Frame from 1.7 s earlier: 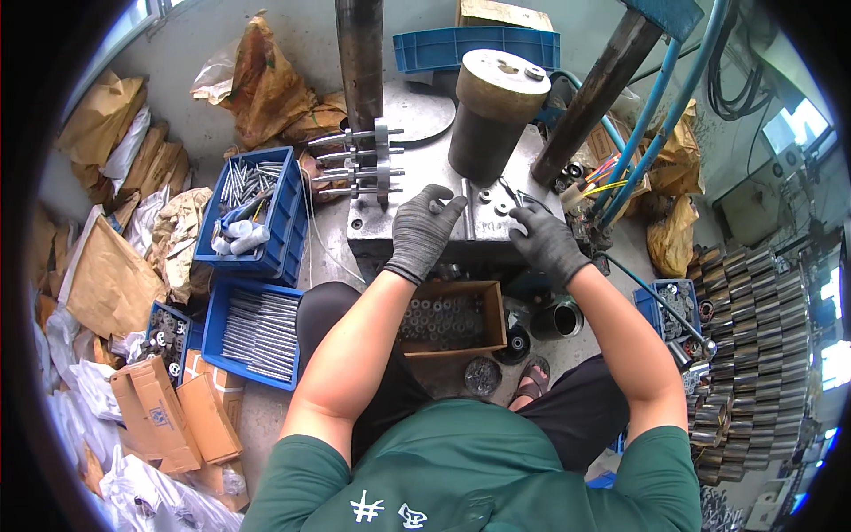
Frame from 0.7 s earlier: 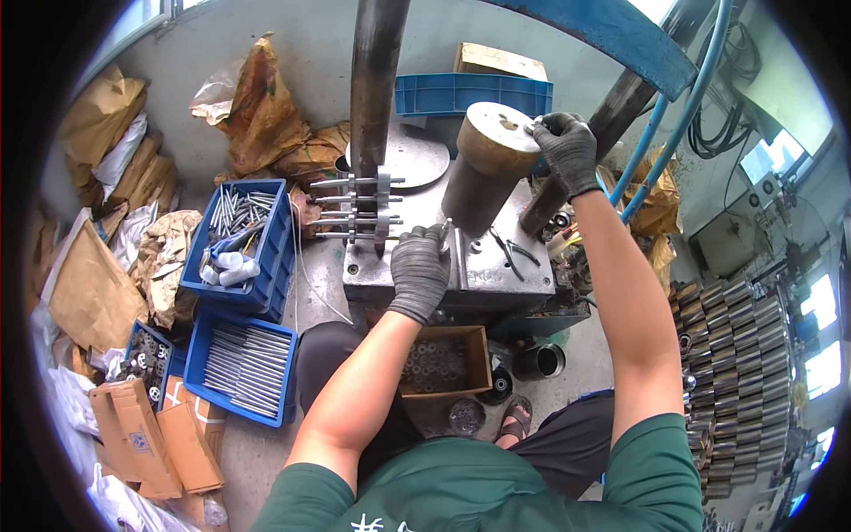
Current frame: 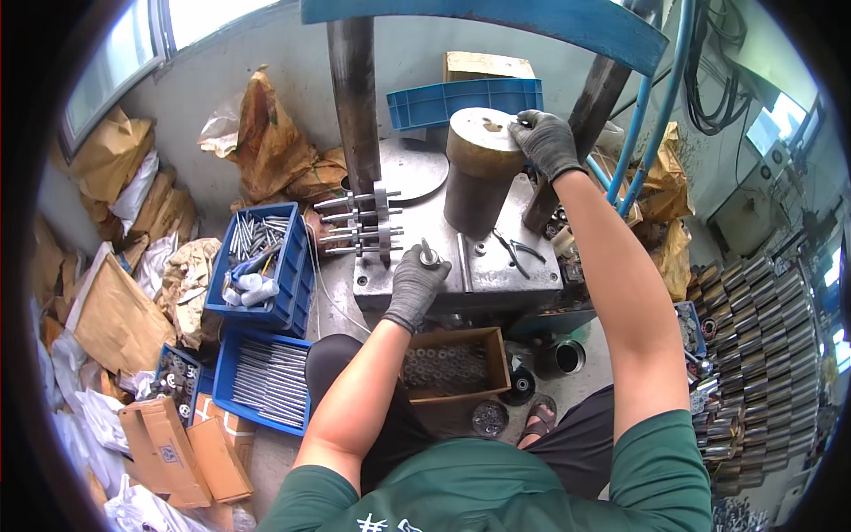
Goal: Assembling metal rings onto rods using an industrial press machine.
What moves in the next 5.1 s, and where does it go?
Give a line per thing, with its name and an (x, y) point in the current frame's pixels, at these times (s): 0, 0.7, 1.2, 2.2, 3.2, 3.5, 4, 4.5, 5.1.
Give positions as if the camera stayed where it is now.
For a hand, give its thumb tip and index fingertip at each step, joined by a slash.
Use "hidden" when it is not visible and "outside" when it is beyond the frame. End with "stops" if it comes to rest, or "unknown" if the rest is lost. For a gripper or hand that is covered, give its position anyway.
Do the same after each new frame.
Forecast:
metal rod with round disc hub: (428, 255) (454, 221) (501, 91) (507, 95) (511, 96) stops
blue press lever with ball knob: (694, 362) (694, 362) (694, 362) (661, 329) (645, 330) (643, 337) (675, 279) (640, 336) (642, 335)
left hand: (444, 265)/(426, 253) (474, 243)/(468, 230) (512, 99)/(504, 79) (525, 104)/(508, 85) (525, 110)/(511, 83) (525, 109)/(513, 94) stops
right hand: (513, 124)/(521, 117) (534, 339)/(542, 337) (545, 336)/(538, 318) (652, 382)/(651, 356) (660, 376)/(658, 364) (650, 395)/(645, 384) (717, 221)/(724, 204) (647, 395)/(646, 389) (653, 393)/(647, 378)

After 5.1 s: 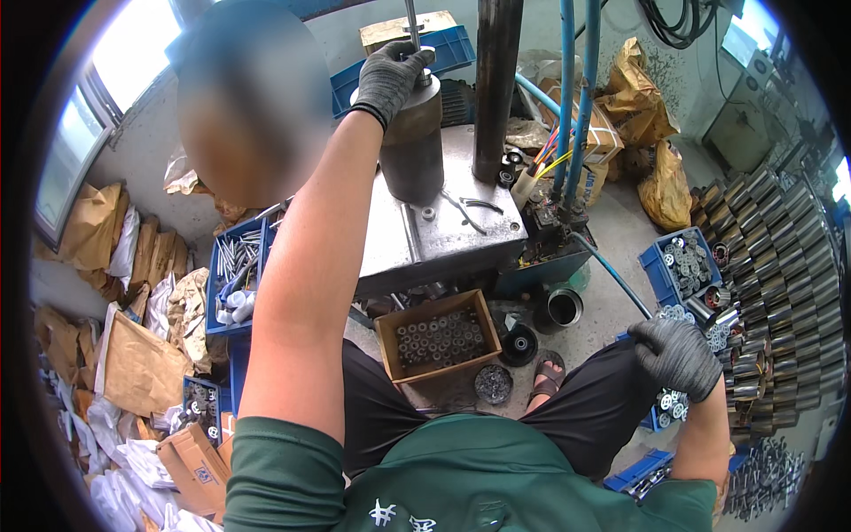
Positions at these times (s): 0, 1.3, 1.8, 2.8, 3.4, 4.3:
metal rod with round disc hub: (418, 52) (417, 54) (414, 53) (490, 340) (655, 389) outside
blue press lever with ball knob: (618, 279) (625, 267) (633, 193) (635, 264) stops
left hand: (434, 56)/(421, 52) (436, 57)/(422, 54) (428, 64)/(411, 50) (488, 350)/(499, 326) (464, 319)/(475, 301) (448, 337)/(466, 323)
right hand: (645, 346)/(637, 328) (665, 293)/(661, 275) (661, 100)/(660, 90) (513, 324)/(499, 331) (668, 392)/(655, 372) outside

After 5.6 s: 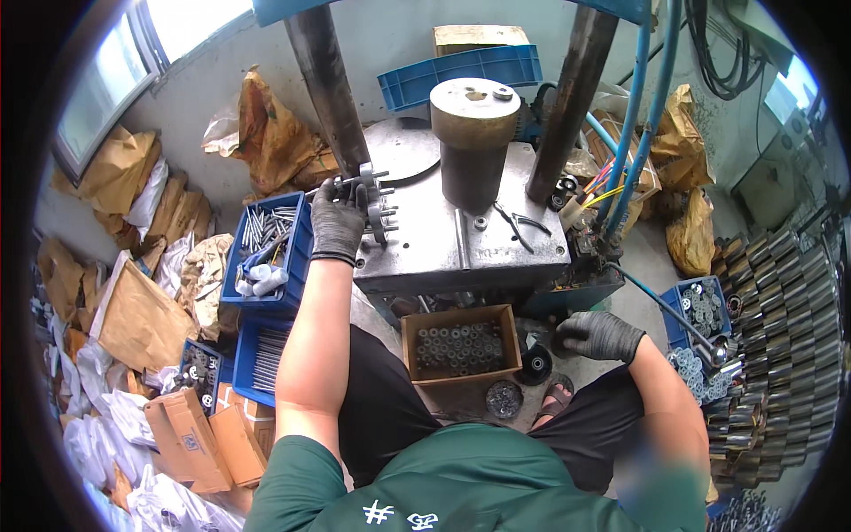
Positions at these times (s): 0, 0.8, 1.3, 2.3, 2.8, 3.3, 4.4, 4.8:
small metal ring: (480, 222) (480, 222) (482, 225) (504, 93) stops
metal rod with round disc hub: (363, 180) (443, 209) (433, 197) (448, 211) (451, 226) (427, 191) (491, 63) (496, 64)
left hand: (328, 180)/(337, 181) (462, 213)/(456, 217) (445, 215)/(444, 206) (440, 229)/(441, 215) (446, 233)/(438, 232) (441, 202)/(440, 186) (504, 68)/(495, 53) (513, 70)/(501, 55)
right hand: (569, 343)/(563, 331) (548, 327)/(539, 311) (483, 230)/(488, 222) (506, 90)/(516, 85) (502, 88)/(510, 84) (544, 311)/(556, 308) (587, 357)/(585, 348) (676, 355)/(676, 336)

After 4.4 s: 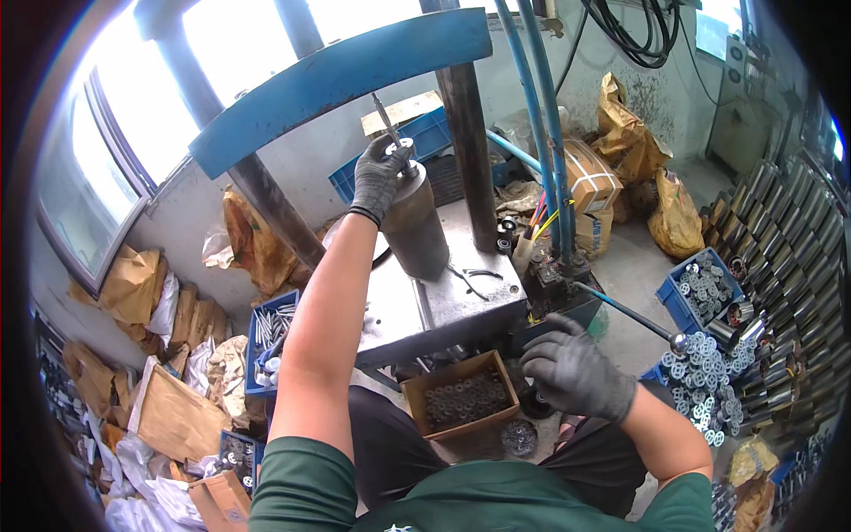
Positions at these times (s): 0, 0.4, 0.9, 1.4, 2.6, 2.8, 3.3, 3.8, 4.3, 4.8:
blue press lever with ball knob: (629, 313) (613, 308) (601, 332) (603, 326) (609, 253) (607, 293) (601, 325) stops
right hand: (535, 383)/(528, 375) (639, 354)/(636, 335) (628, 389)/(639, 387) (634, 382)/(643, 378) (628, 174)/(626, 148) (649, 278)/(642, 249) (632, 381)/(633, 372) (636, 376)/(633, 366) (638, 387)/(631, 374) (642, 374)/(637, 362)

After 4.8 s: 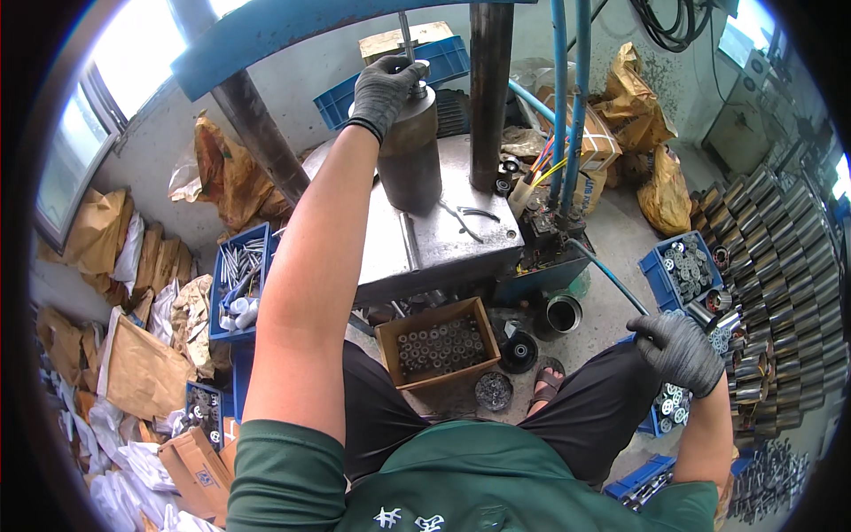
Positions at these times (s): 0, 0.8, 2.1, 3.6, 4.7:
blue press lever with ball knob: (616, 283) (626, 207) (633, 267) stops
metal rod with round disc hub: (412, 65) (408, 67) (607, 373) hidden hidden
left hand: (425, 68)/(415, 69) (425, 71)/(418, 64) (469, 322)/(474, 310) (469, 370)/(476, 353) (294, 224)/(306, 227)
right hand: (644, 342)/(638, 329) (655, 119)/(656, 114) (588, 393)/(599, 372) (697, 450)/(701, 444) (466, 353)/(460, 347)

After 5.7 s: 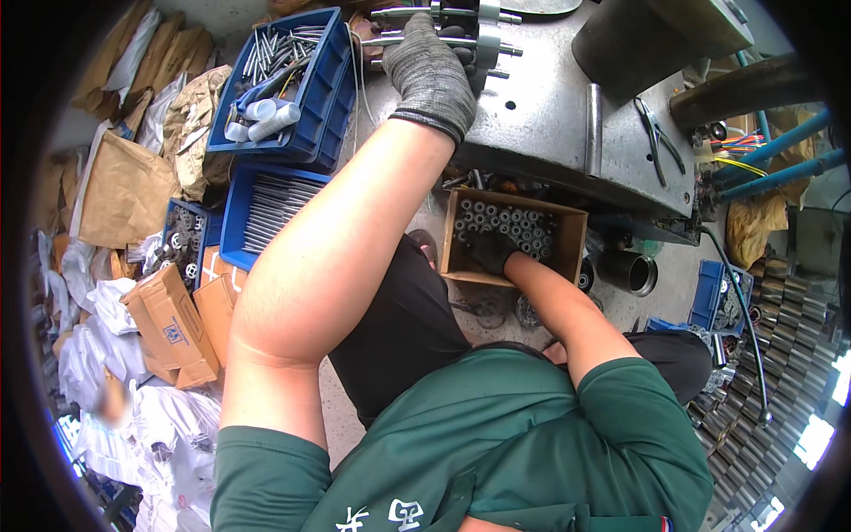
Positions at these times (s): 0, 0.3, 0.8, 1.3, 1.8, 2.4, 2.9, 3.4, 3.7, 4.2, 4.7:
metal rod with round disc hub: (479, 16) (479, 16) (476, 15) (513, 30) (568, 83) (562, 84) (550, 72) (572, 65) (575, 66) (581, 73) (602, 60)
handful of small metal rings: hidden hidden hidden (644, 247) (653, 125) (642, 140) stops
small metal ring: hidden hidden hidden hidden hidden (621, 141) (632, 143) (629, 157) (618, 151) (723, 99) (716, 3)
left hand: (427, 19)/(444, 33) (420, 14)/(452, 29) (428, 11)/(448, 29) (547, 54)/(540, 41) (587, 92)/(573, 76) (585, 97)/(551, 94) (559, 27)/(561, 62) (576, 62)/(568, 57) (584, 65)/(578, 64) (603, 106)/(599, 80) (612, 67)/(590, 29)
right hand: (469, 246)/(469, 246) (472, 254)/(476, 250) (495, 263)/(498, 252) (613, 262)/(610, 246) (616, 143)/(613, 120) (618, 160)/(620, 144) (628, 161)/(636, 148) (625, 162)/(630, 156) (607, 155)/(607, 145) (709, 99)/(712, 99) outside

